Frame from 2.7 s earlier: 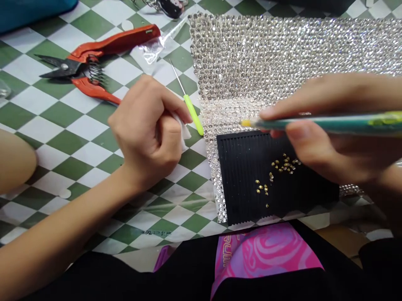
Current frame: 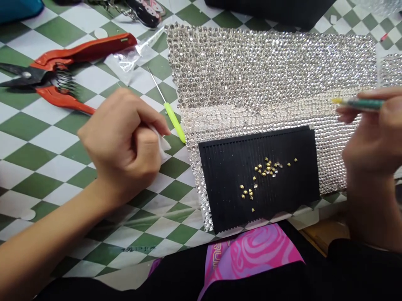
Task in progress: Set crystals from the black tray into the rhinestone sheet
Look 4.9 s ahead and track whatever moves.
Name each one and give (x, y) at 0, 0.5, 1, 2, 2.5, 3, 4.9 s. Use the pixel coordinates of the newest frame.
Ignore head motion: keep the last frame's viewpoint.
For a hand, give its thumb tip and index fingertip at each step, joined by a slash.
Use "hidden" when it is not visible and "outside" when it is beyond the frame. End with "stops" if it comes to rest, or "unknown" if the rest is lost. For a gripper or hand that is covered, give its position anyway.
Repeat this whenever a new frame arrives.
green wax picker pencil with yellow tip: (373, 105) (352, 102) (352, 139) (363, 118) (348, 98) (341, 174) (350, 108)
left hand: (139, 129)/(163, 137) (142, 127)/(163, 137) (141, 127)/(163, 137) (144, 129)/(167, 139) (149, 131)/(167, 139) (153, 134)/(165, 142) (151, 134)/(167, 140)
right hand: (390, 97)/(359, 93) (336, 98)/(324, 94) (336, 133)/(323, 129) (375, 125)/(344, 107) (337, 94)/(323, 95) (321, 169)/(303, 160) (367, 112)/(353, 103)

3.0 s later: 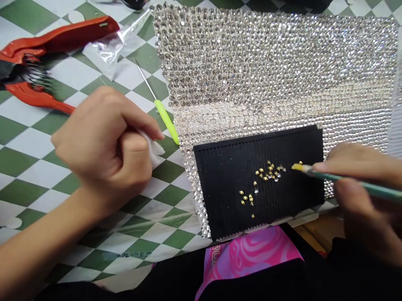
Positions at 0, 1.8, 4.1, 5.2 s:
green wax picker pencil with yellow tip: (355, 183) (368, 106) (344, 200) (372, 97)
right hand: (330, 174)/(311, 165) (390, 111)/(373, 100) (318, 194)/(302, 179) (381, 91)/(368, 85)

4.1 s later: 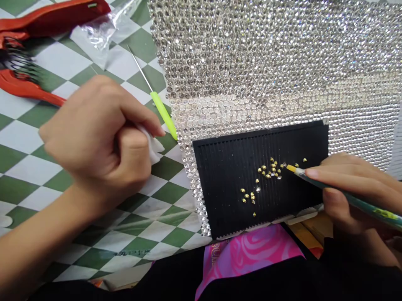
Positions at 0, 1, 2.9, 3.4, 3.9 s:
green wax picker pencil with yellow tip: (352, 199) (383, 91) hidden (360, 201) (353, 218)
right hand: (323, 193)/(308, 178) (394, 84)/(379, 78) unknown

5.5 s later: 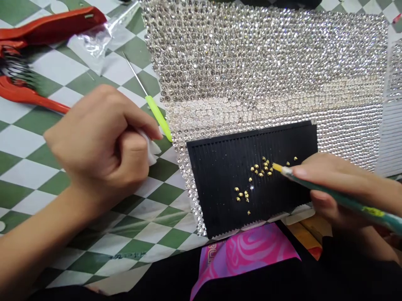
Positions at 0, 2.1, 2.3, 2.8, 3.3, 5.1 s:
green wax picker pencil with yellow tip: (345, 201) (347, 197) (337, 206) (335, 207) hidden (342, 207)
right hand: (305, 194)/(297, 169) (305, 187)/(285, 179) (292, 187)/(276, 179) (285, 191)/(273, 180) unknown

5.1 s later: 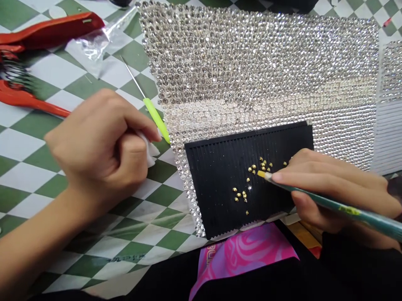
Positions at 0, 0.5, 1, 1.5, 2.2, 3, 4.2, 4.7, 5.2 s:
green wax picker pencil with yellow tip: (336, 206) (328, 204) (337, 191) (374, 85) (371, 85) (346, 192) (388, 82) (384, 81) (359, 186)
left hand: (128, 134)/(151, 143) (130, 132)/(153, 144) (132, 132)/(155, 144) (133, 132)/(155, 144) (132, 134)/(154, 144) (136, 137)/(154, 144) (131, 146)/(149, 145) stops
right hand: (287, 190)/(273, 179) (280, 189)/(262, 183) (287, 186)/(269, 175) (382, 79)/(375, 75) (365, 83)/(358, 81) (311, 180)/(302, 170) (394, 75)/(378, 74) (382, 75)/(367, 77) (329, 176)/(311, 170)

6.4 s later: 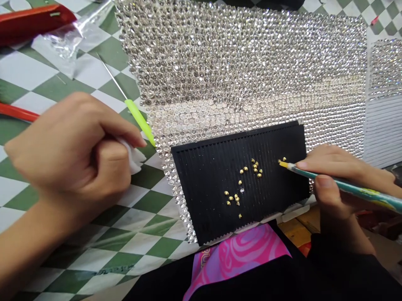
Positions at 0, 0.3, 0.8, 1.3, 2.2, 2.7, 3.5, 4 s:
green wax picker pencil with yellow tip: (347, 186) (346, 186) (348, 187) (360, 143) (376, 84) (375, 84) (350, 181) (350, 184)

